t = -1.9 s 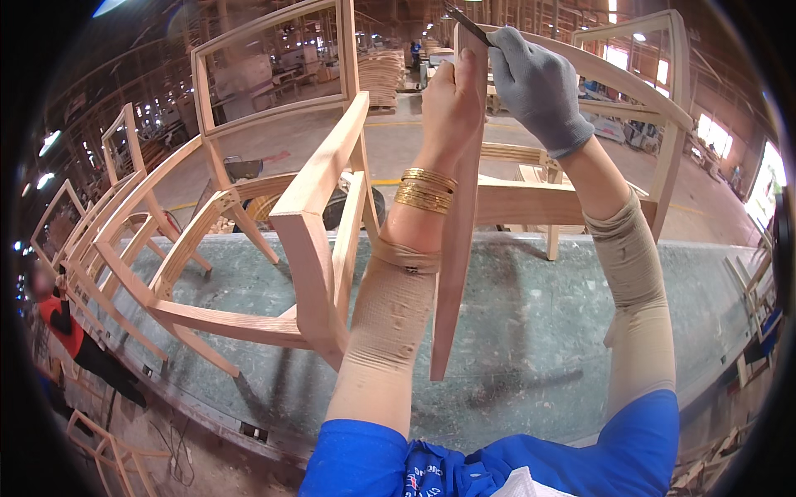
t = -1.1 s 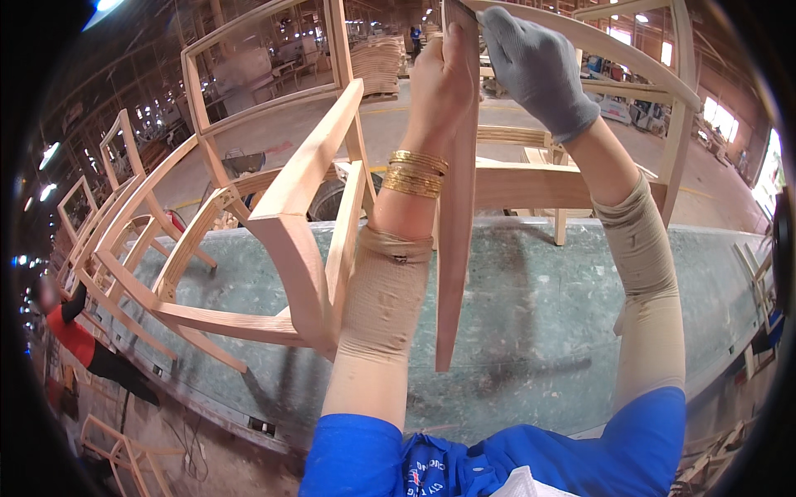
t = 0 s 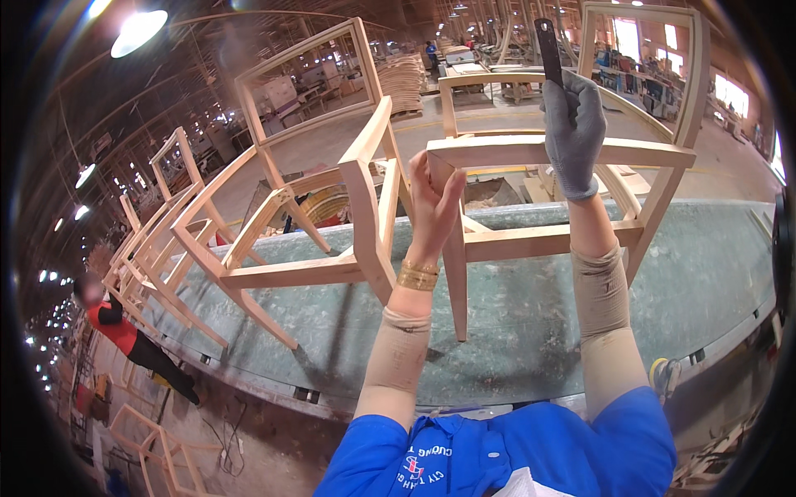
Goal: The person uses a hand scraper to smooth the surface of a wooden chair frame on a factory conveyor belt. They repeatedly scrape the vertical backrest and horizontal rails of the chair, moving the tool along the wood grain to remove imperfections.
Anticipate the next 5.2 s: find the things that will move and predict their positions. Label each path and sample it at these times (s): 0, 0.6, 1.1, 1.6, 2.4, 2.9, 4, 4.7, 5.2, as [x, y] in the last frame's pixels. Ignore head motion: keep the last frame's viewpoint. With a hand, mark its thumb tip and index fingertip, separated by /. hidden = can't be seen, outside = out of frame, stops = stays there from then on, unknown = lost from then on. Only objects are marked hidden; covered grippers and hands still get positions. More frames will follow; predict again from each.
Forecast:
dark metal hand scraper: [550, 56] [538, 62] [448, 152] [449, 143] [449, 145] [462, 151] [539, 199] [459, 148] [452, 146]
wooden armchair frame: [535, 230] [531, 238] [514, 241] stops
left hand: [456, 168]/[442, 153] [437, 147]/[450, 146] [437, 160]/[458, 167] [445, 157]/[462, 165] [447, 156]/[465, 161] [447, 155]/[464, 166] [452, 155]/[458, 163] [425, 148]/[457, 155] [438, 155]/[463, 172]
right hand: [552, 84]/[554, 78] [538, 92]/[541, 87] [469, 169]/[468, 168] [471, 161]/[468, 159] [471, 161]/[470, 167] [480, 170]/[478, 171] [545, 217]/[549, 222] [480, 168]/[479, 168] [474, 164]/[470, 163]

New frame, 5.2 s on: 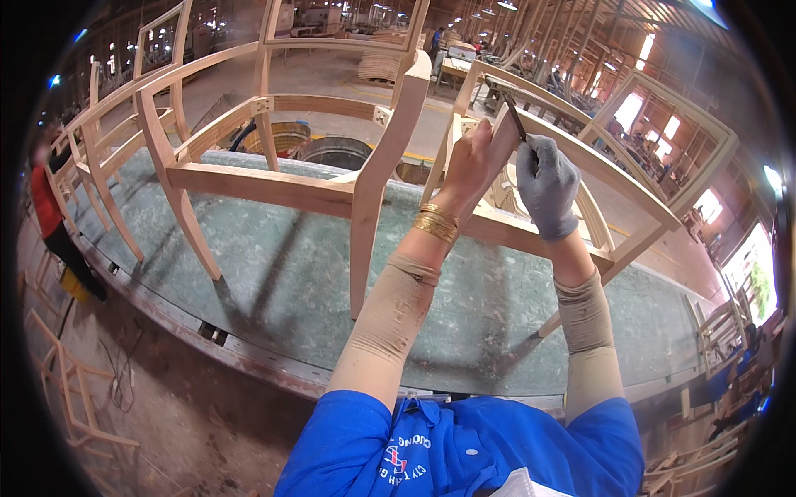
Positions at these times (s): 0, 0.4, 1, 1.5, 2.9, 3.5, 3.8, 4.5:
dark metal hand scraper: [516, 121] [512, 113] [564, 185] [516, 121] [517, 123] [517, 123] [515, 119] [557, 223]
left hand: [486, 122]/[497, 148] [486, 121]/[488, 152] [511, 116]/[512, 122] [482, 123]/[498, 150] [488, 129]/[492, 153] [487, 126]/[491, 151] [485, 124]/[494, 148] [492, 119]/[494, 135]
right hand: [527, 145]/[527, 143] [525, 139]/[525, 142] [559, 204]/[567, 209] [527, 147]/[531, 151] [524, 151]/[527, 153] [523, 150]/[526, 153] [522, 147]/[524, 147] [559, 239]/[561, 246]

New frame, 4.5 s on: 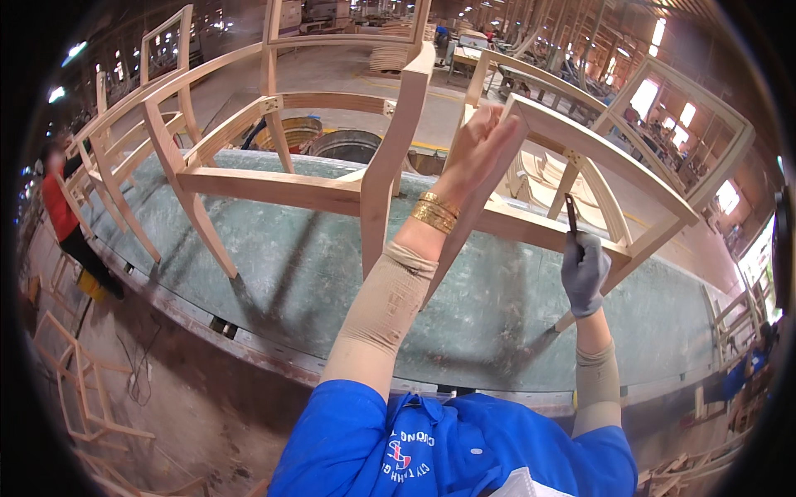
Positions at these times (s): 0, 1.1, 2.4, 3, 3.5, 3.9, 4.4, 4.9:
dark metal hand scraper: [572, 220] [524, 110] [531, 120] [531, 126] [607, 130] [634, 190] [437, 191] [394, 203]
wooden armchair frame: [292, 143] [292, 143] [292, 143] [292, 143] [292, 143] [292, 143] [298, 136] [306, 115]
left hand: [502, 112]/[506, 129] [496, 127]/[500, 148] [505, 127]/[510, 143] [504, 126]/[505, 143] [528, 106]/[523, 113] [350, 119]/[368, 114] [288, 165]/[266, 185] [248, 160]/[231, 183]
right hand: [574, 237]/[576, 243] [537, 138]/[539, 140] [540, 147]/[542, 151] [534, 145]/[540, 148] [590, 151]/[598, 159] [614, 198]/[608, 199] [421, 205]/[427, 202] [367, 201]/[375, 200]

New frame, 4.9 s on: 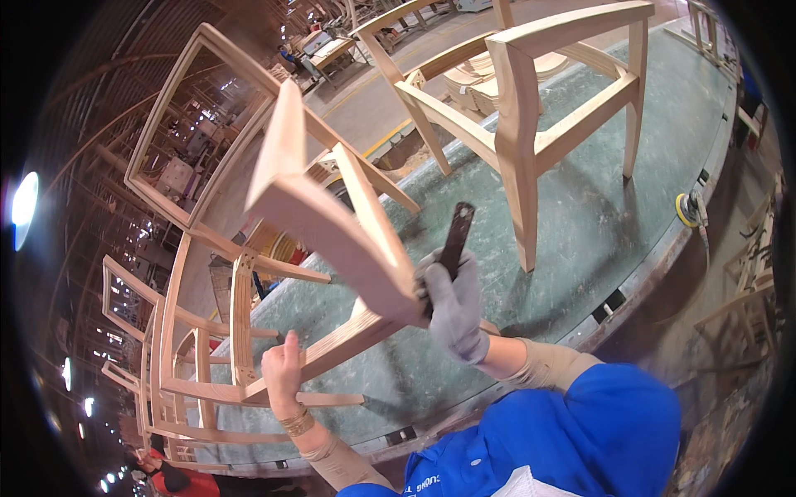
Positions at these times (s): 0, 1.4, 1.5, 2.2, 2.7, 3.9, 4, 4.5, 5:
dark metal hand scraper: [455, 242] hidden hidden [588, 241] [659, 148] outside outside outside outside
wooden armchair frame: [547, 112] [547, 112] [547, 112] [547, 112] [547, 112] [482, 59] [481, 59] [483, 56] [484, 52]
wooden armchair frame: [292, 255] [225, 303] [227, 305] [248, 288] stops
left hand: [290, 332]/[297, 358] [239, 385]/[237, 402] [240, 389]/[240, 400] [518, 98]/[440, 53] [498, 91]/[483, 76] outside/[408, 20] outside/[410, 20] outside/[408, 19] outside/[402, 18]
right hand: [434, 266]/[436, 256] [289, 276]/[297, 265] [294, 286]/[302, 275] [593, 257]/[592, 251] [658, 160]/[654, 159] outside outside outside outside

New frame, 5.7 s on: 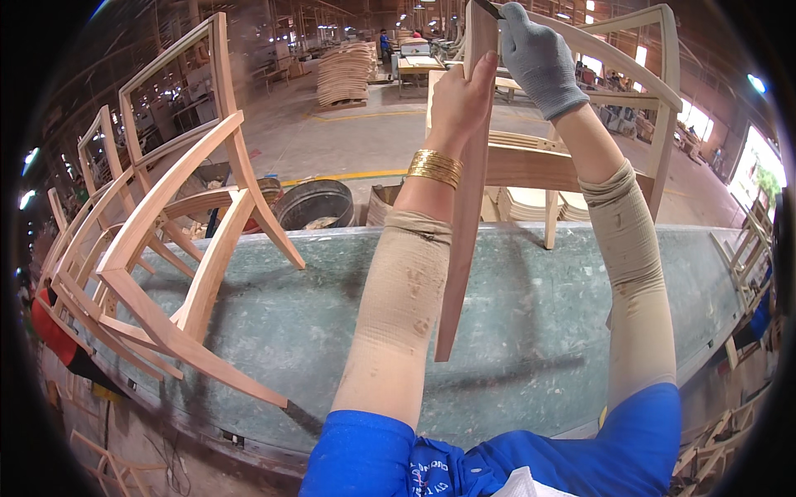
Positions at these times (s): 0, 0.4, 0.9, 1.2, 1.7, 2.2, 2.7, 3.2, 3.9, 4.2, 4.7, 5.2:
dark metal hand scraper: [489, 7] [494, 15] [535, 27] outside outside [485, 5] [555, 88] [484, 6] [479, 7] [503, 21] [530, 39] [484, 8]
wooden armchair frame: [537, 168] [537, 165] [544, 173] [545, 177] [537, 174] [540, 175] [544, 181] [541, 184] [538, 179] [547, 184] [536, 184] [539, 185]
left hand: [490, 57]/[478, 84] [490, 52]/[480, 81] [493, 58]/[482, 89] [495, 60]/[486, 95] [491, 60]/[484, 94] [493, 59]/[487, 95] [489, 60]/[481, 96] [482, 64]/[480, 101] [479, 62]/[477, 98] [491, 63]/[488, 99] [481, 64]/[474, 102] [482, 64]/[481, 104]
right hand: [507, 23]/[511, 19] [507, 26]/[513, 24] [548, 53]/[554, 49] [508, 17]/[516, 12] [495, 18]/[502, 13] [496, 20]/[503, 14] [559, 98]/[563, 90] [500, 24]/[511, 20] [497, 20]/[503, 17] [514, 41]/[520, 36] [542, 64]/[552, 64] [503, 19]/[512, 16]

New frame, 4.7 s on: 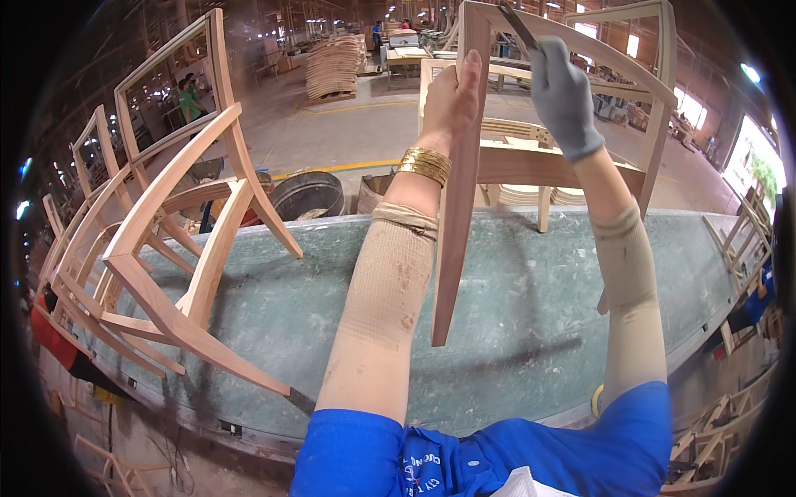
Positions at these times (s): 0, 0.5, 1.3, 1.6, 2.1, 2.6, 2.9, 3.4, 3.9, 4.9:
dark metal hand scraper: [520, 29] [477, 1] [489, 16] [517, 50] [486, 10] [474, 4] [471, 2] [570, 104] [602, 129] [673, 206]
wooden armchair frame: [529, 165] [531, 167] [532, 171] [538, 175] [538, 174] [529, 171] [527, 168] [537, 163] [569, 224] [563, 290]
left hand: [474, 53]/[468, 88] [476, 52]/[474, 90] [475, 58]/[471, 90] [476, 63]/[473, 94] [466, 63]/[470, 96] [469, 59]/[470, 87] [469, 56]/[469, 92] [469, 49]/[469, 81] [477, 122]/[478, 143] [474, 159]/[472, 171]
right hand: [532, 52]/[540, 52] [495, 11]/[503, 8] [502, 38]/[505, 29] [529, 77]/[533, 70] [502, 32]/[512, 26] [495, 26]/[503, 19] [495, 17]/[496, 8] [573, 119]/[575, 119] [628, 30]/[628, 30] [658, 221]/[646, 222]

